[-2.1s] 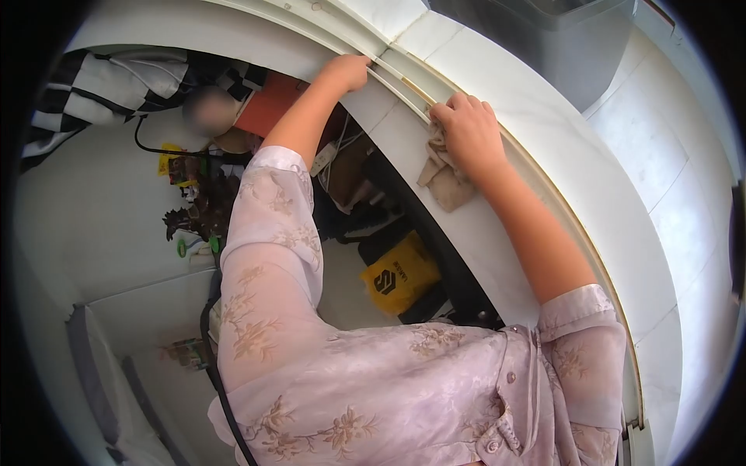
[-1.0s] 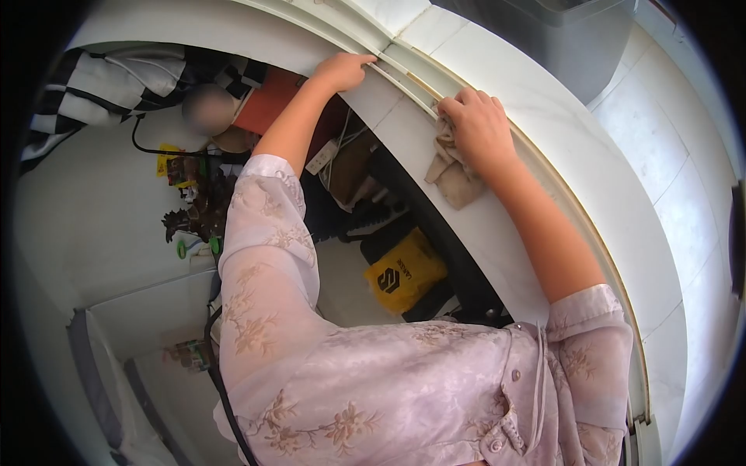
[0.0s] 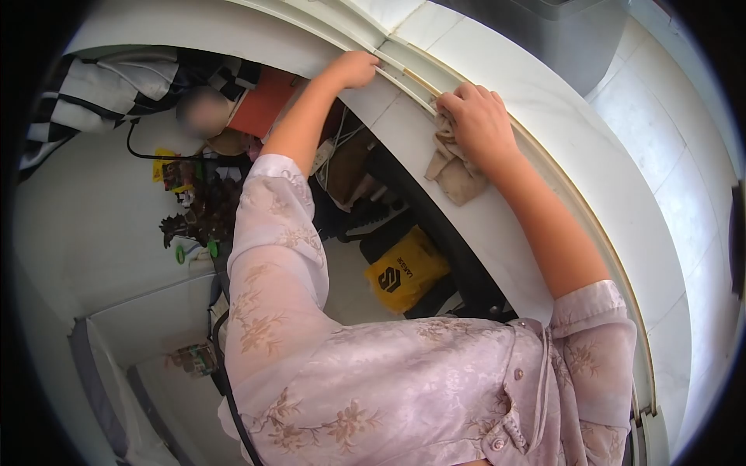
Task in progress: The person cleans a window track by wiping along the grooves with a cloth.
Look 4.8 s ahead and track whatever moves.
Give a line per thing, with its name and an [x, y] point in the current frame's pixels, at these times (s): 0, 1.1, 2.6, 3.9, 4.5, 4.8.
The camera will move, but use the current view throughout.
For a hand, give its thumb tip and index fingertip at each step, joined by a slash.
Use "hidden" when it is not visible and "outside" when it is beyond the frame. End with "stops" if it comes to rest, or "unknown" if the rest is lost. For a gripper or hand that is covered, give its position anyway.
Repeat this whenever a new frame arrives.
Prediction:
beige cleaning cloth: [455, 165] [455, 164] [436, 92] [463, 125] [463, 132] [480, 161]
left hand: [361, 67]/[373, 63] [372, 73]/[387, 64] [413, 117]/[407, 106] stops
right hand: [456, 112]/[445, 110] [454, 110]/[444, 105] [381, 48]/[377, 45] [435, 88]/[438, 80] [436, 90]/[434, 83] [501, 147]/[493, 140]

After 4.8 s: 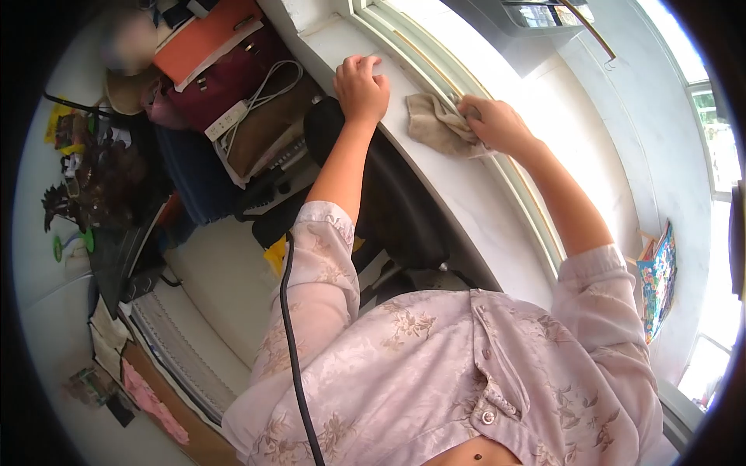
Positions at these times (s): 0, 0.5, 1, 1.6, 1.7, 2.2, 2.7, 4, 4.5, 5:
beige cleaning cloth: [443, 125] [434, 114] [475, 172] [549, 225] [556, 231] [561, 253] [546, 236] [545, 260] [543, 286] [602, 249]
left hand: [376, 75]/[378, 61] [375, 72]/[377, 61] [371, 72]/[371, 58] [518, 228]/[525, 194] [520, 242]/[531, 208] [570, 249]/[575, 217] [546, 190]/[549, 185] [520, 290]/[546, 284] [522, 252]/[527, 238] [637, 232]/[635, 203]
right hand: [468, 115]/[459, 109] [428, 71]/[425, 67] [506, 173]/[498, 167] [578, 226]/[566, 206] [584, 237]/[576, 216] [585, 254]/[579, 229] [573, 254]/[570, 231] [552, 254]/[551, 241] [567, 283]/[570, 262] [632, 217]/[622, 204]

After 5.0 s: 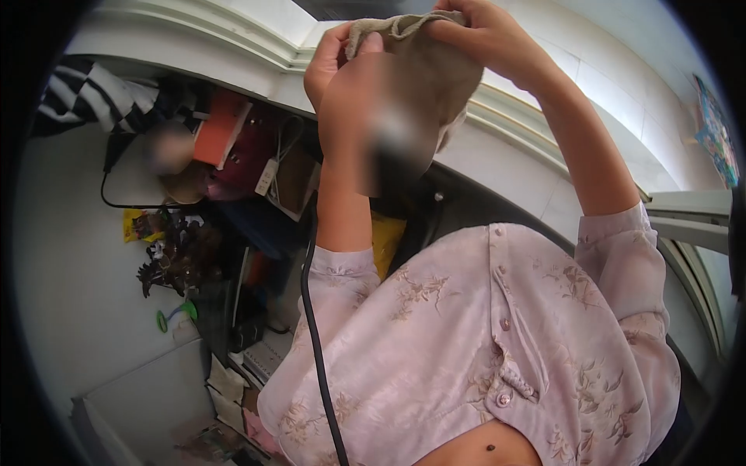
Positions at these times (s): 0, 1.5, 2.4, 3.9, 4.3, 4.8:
beige cleaning cloth: [429, 70] [450, 133] [496, 115] [487, 153] [495, 154] [603, 246]
left hand: [386, 36]/[378, 28] [412, 78]/[411, 68] [440, 121]/[442, 109] [481, 139]/[478, 127] [465, 127]/[467, 115] [595, 215]/[601, 206]
right hand: [430, 29]/[439, 31] [467, 147]/[455, 142] [509, 107]/[494, 102] [502, 155]/[504, 150] [520, 165]/[519, 157] [610, 252]/[612, 244]

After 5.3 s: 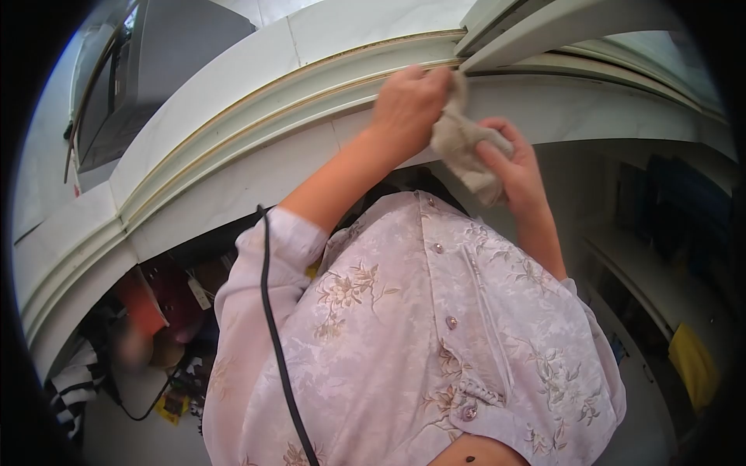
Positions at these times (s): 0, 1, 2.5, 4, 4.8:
beige cleaning cloth: [464, 142] [490, 125] [250, 166] [295, 146] [322, 142]
left hand: [433, 99]/[445, 84] [450, 111]/[453, 89] [228, 168]/[221, 158] [185, 188]/[190, 185] [159, 171]/[162, 177]
right hand: [483, 143]/[481, 129] [505, 130]/[501, 119] [243, 163]/[248, 159] [317, 122]/[315, 122] [349, 127]/[338, 124]

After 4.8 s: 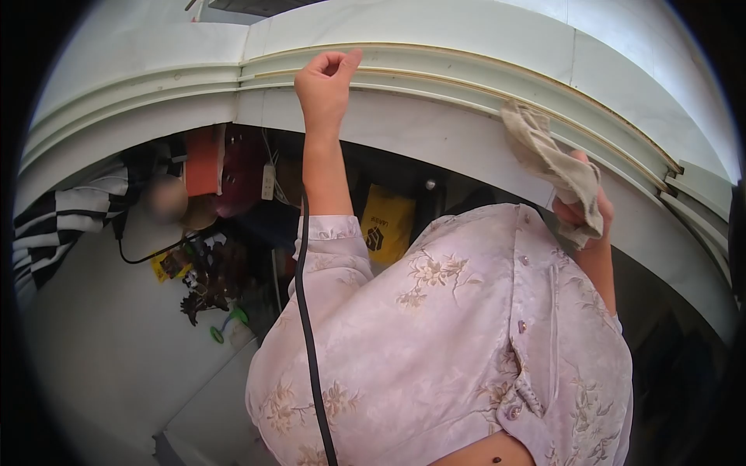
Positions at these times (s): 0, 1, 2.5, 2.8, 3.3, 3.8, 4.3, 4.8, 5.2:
beige cleaning cloth: [555, 165] [584, 207] [599, 223] [604, 234] [618, 234] [640, 245] [640, 238] [454, 141] [375, 100]
left hand: [360, 52]/[355, 60] outside outside [598, 59]/[619, 41] [554, 19]/outside [613, 198]/[626, 187] [615, 179]/[619, 179] [414, 97]/[409, 78] [326, 85]/[332, 74]
right hand: [589, 178]/[574, 162] [609, 205]/[602, 201] [622, 235]/[609, 207] [629, 231]/[618, 213] [635, 243]/[627, 237] [649, 268]/[645, 260] [643, 260]/[637, 236] [480, 149]/[464, 143] [402, 111]/[391, 102]

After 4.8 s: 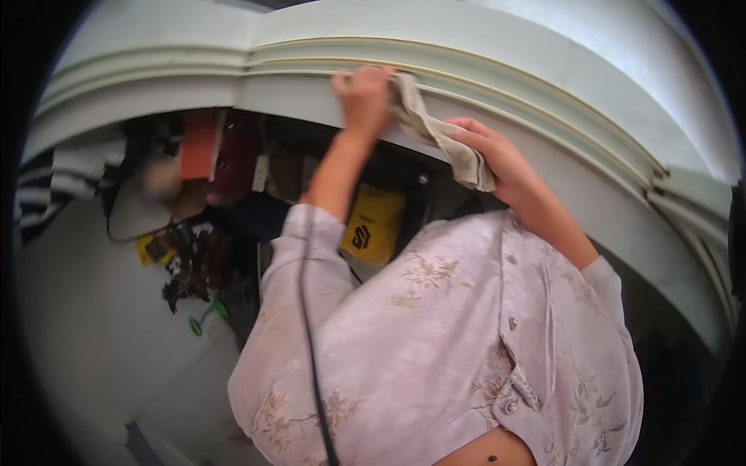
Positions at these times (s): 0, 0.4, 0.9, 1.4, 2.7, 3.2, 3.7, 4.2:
beige cleaning cloth: [437, 132] [366, 91] [288, 83] [293, 82] [300, 91] [280, 103] [270, 98] [270, 94]
left hand: [403, 91]/[399, 73] [322, 76]/[329, 67] [258, 76]/[261, 72] [258, 77]/[260, 74] [256, 86]/[265, 78] [243, 79]/[249, 77] [254, 74]/[247, 72] [255, 85]/[253, 75]
right hand: [460, 135]/[445, 131] [388, 97]/[380, 92] [283, 90]/[286, 80] [297, 90]/[295, 79] [329, 83]/[331, 95] [289, 97]/[289, 105] [274, 100]/[271, 108] [272, 99]/[270, 104]

